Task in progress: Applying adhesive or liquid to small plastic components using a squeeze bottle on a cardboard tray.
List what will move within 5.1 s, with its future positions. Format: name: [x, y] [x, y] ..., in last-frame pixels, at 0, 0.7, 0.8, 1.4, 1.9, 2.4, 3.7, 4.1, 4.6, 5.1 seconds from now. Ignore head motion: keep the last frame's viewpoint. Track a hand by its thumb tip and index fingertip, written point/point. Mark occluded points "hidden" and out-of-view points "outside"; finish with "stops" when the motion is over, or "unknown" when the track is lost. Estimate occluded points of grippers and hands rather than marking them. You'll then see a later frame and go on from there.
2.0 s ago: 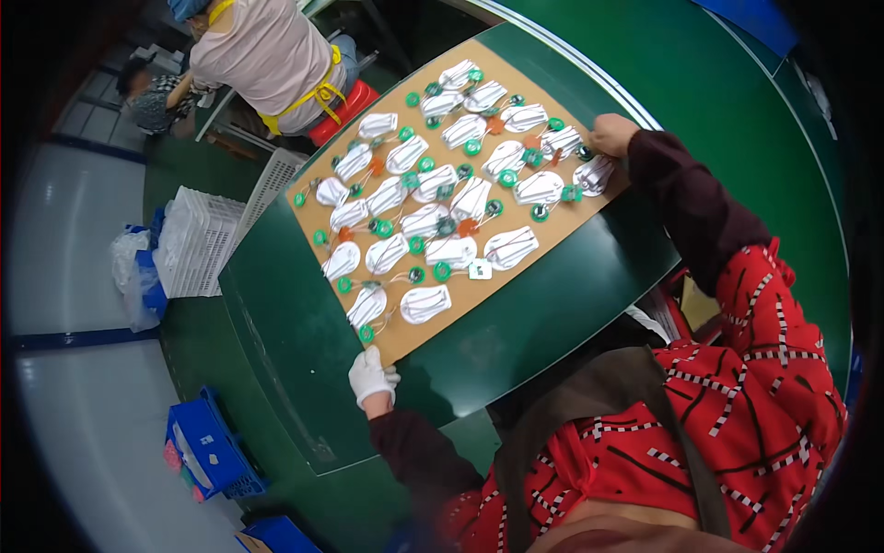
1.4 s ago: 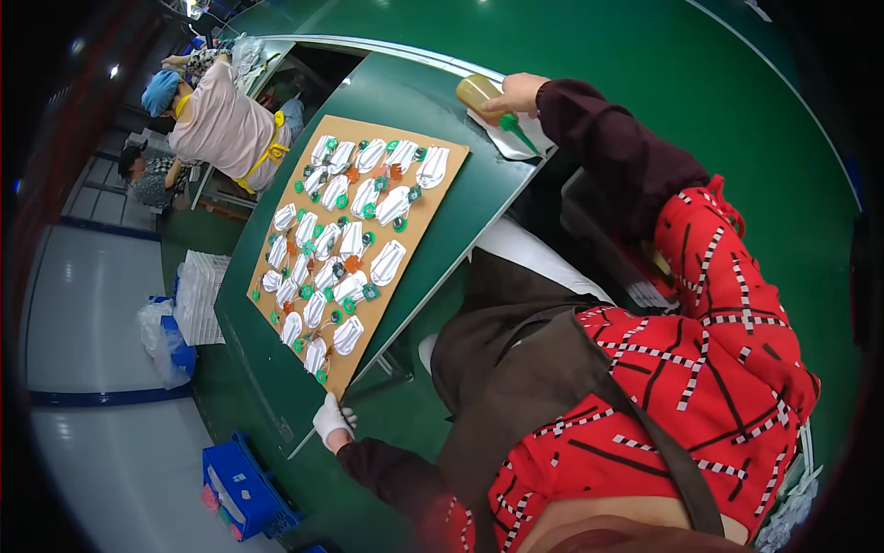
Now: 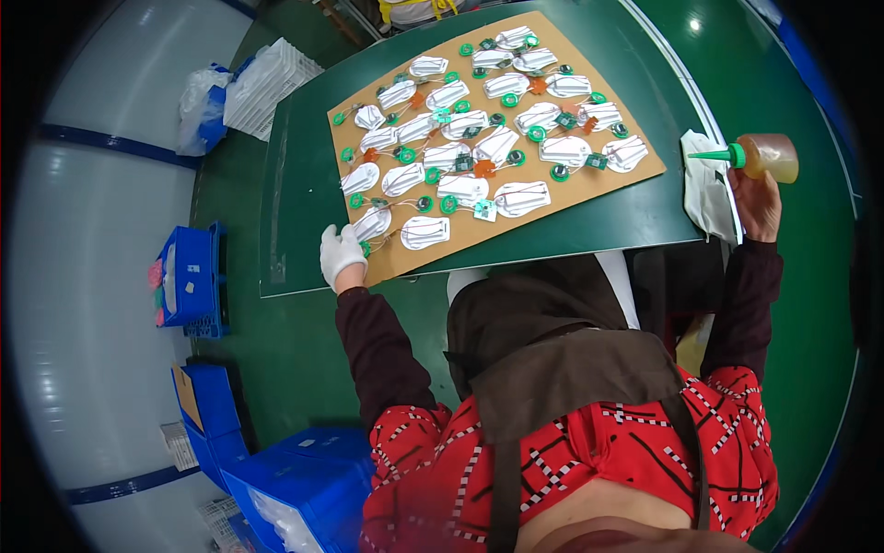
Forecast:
amber squeeze bottle with green nozzle: [757, 156] [692, 201] [684, 195] [686, 178] stops
white fabric glove: hidden hidden hidden hidden hidden hidden hidden [489, 342] [502, 337] [522, 329]
left hand: [345, 226]/[335, 230] [446, 313]/[446, 294] [503, 370]/[510, 356] [487, 344]/[486, 333] [500, 327]/[500, 316] [508, 330]/[501, 323] [463, 328]/[459, 314] [477, 322]/[470, 318] [486, 318]/[481, 309] [487, 314]/[487, 313]
right hand: [765, 172]/[749, 143] [695, 180]/[690, 195] [686, 180]/[692, 192] [530, 346]/[513, 344] [487, 357]/[481, 342] [493, 358]/[486, 345] [503, 369]/[483, 358] [501, 359]/[481, 336] [509, 367]/[495, 355] [525, 341]/[520, 342]

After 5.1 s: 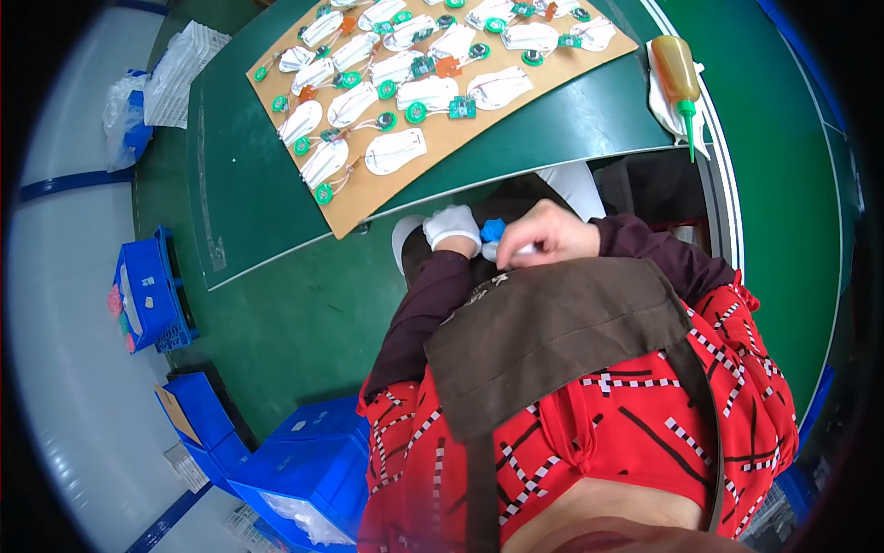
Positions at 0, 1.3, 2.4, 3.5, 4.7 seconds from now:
white fabric glove: [508, 250] [531, 137] [517, 85] [514, 87] [523, 99]
left hand: [463, 224]/[464, 223] [525, 138]/[507, 118] [550, 132]/[540, 131] [578, 140]/[576, 132] [354, 100]/[343, 100]
right hand: [513, 263]/[507, 266] [543, 120]/[519, 81] [526, 72]/[511, 75] [558, 40]/[502, 45] [540, 46]/[498, 55]

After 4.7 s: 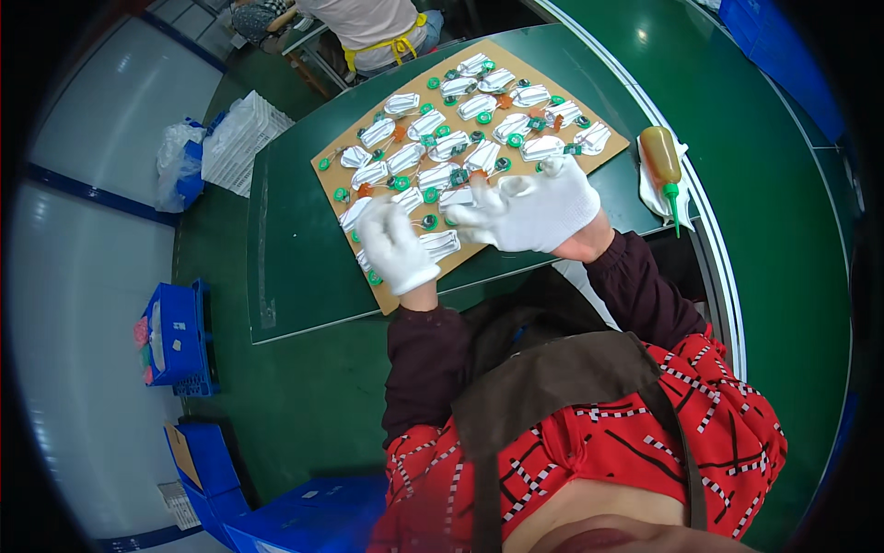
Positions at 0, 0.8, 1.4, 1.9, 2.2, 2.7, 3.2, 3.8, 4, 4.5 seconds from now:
amber squeeze bottle with green nozzle: [663, 160] [663, 160] [663, 160] [663, 160] [663, 160] [648, 158] [692, 143] [645, 128] [641, 136] [663, 137]
white fabric glove: [532, 207] [500, 191] [485, 188] hidden hidden hidden hidden hidden hidden hidden
left hand: [408, 205]/[400, 204] [531, 236]/[518, 228] [545, 255]/[525, 264] [519, 251]/[518, 242] [559, 279]/[562, 257] [561, 188]/[559, 184] [561, 193]/[558, 192] [510, 230]/[493, 203] [539, 216]/[517, 186] [527, 218]/[499, 175]
right hand: [544, 164]/[513, 174] [512, 164]/[456, 152] [462, 177]/[438, 155] [453, 217]/[440, 189] [515, 224]/[511, 162] [636, 157]/[651, 151] [710, 139]/[683, 127] [664, 129]/[637, 112] [658, 131]/[632, 118] [681, 137]/[648, 124]

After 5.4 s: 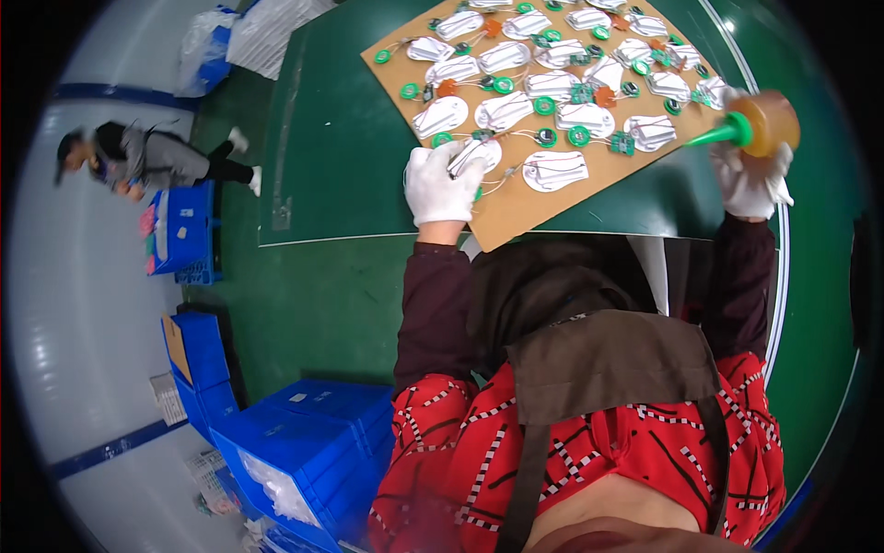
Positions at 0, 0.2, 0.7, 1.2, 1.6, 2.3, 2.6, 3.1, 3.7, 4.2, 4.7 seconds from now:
amber squeeze bottle with green nozzle: [757, 124] [662, 86] [558, 92] [558, 105] [560, 117] [564, 122] [563, 131] [567, 120] [566, 121] [566, 114] [674, 37]
white plastic shell with wired electronics: [477, 156] [484, 163] [490, 167] [498, 176] [499, 179] [498, 183] [497, 184] [499, 182] [497, 183] [496, 184] [488, 178]
left hand: [477, 164]/[454, 147] [471, 162]/[462, 153] [458, 177]/[458, 169] [465, 175]/[462, 168] [458, 179]/[457, 168] [458, 179]/[458, 169] [457, 180]/[456, 169] [460, 181]/[459, 171] [462, 183]/[460, 174] [463, 183]/[459, 174] [412, 195]/[392, 184]
right hand: [779, 156]/[735, 99] [683, 109]/[647, 71] [555, 127]/[542, 82] [553, 143]/[543, 111] [555, 154]/[553, 123] [560, 164]/[558, 144] [568, 176]/[557, 157] [563, 167]/[557, 135] [571, 164]/[565, 132] [572, 159]/[566, 125] [689, 43]/[676, 19]

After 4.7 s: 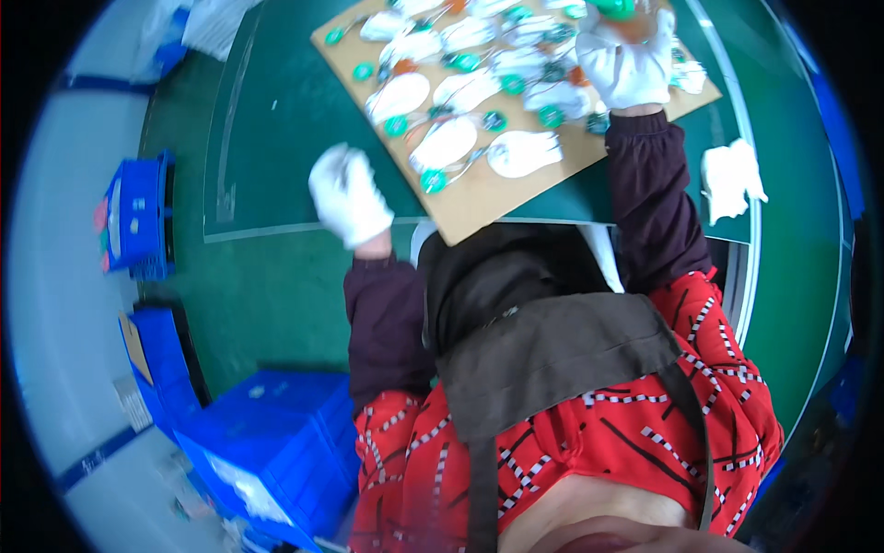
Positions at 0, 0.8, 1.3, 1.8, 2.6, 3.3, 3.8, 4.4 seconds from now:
brown cardboard tray of components: [504, 83] [503, 67] [510, 67] [511, 52] [511, 77] stops
amber squeeze bottle with green nozzle: [622, 11] [692, 65] [726, 89] [712, 84] outside [424, 7] [414, 15] [421, 23]
left hand: [363, 161]/[344, 151] [433, 206]/[441, 214] [412, 211]/[426, 220] [428, 200]/[436, 214] [380, 75]/[373, 82] [369, 87]/[375, 89] stops
right hand: [638, 20]/outside [708, 58]/[686, 51] [752, 96]/[713, 68] [731, 89]/[699, 62] outside [403, 47]/[406, 10] [387, 66]/[401, 14] [401, 66]/[408, 24]

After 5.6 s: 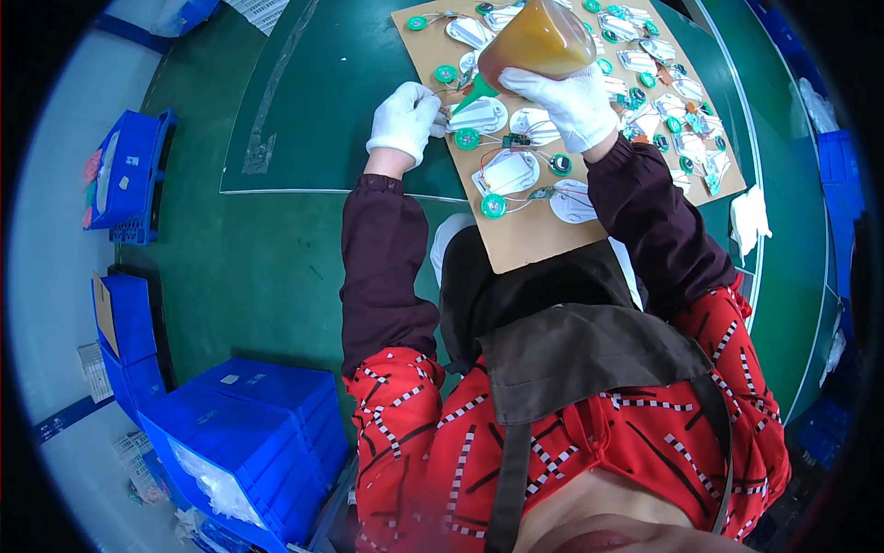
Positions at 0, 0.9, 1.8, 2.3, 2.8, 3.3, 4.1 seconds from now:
amber squeeze bottle with green nozzle: [533, 47] [555, 49] [654, 44] [577, 23] [567, 20] [570, 27] [579, 35]
white plastic shell with wired electronics: [485, 63] [485, 63] [483, 76] [488, 81] stops
right hand: [502, 81]/[515, 39] [537, 74]/[541, 40] [651, 51]/[639, 28] [551, 43]/[564, 5] [539, 45]/[547, 7] [543, 52]/[548, 12] [554, 62]/[558, 25]

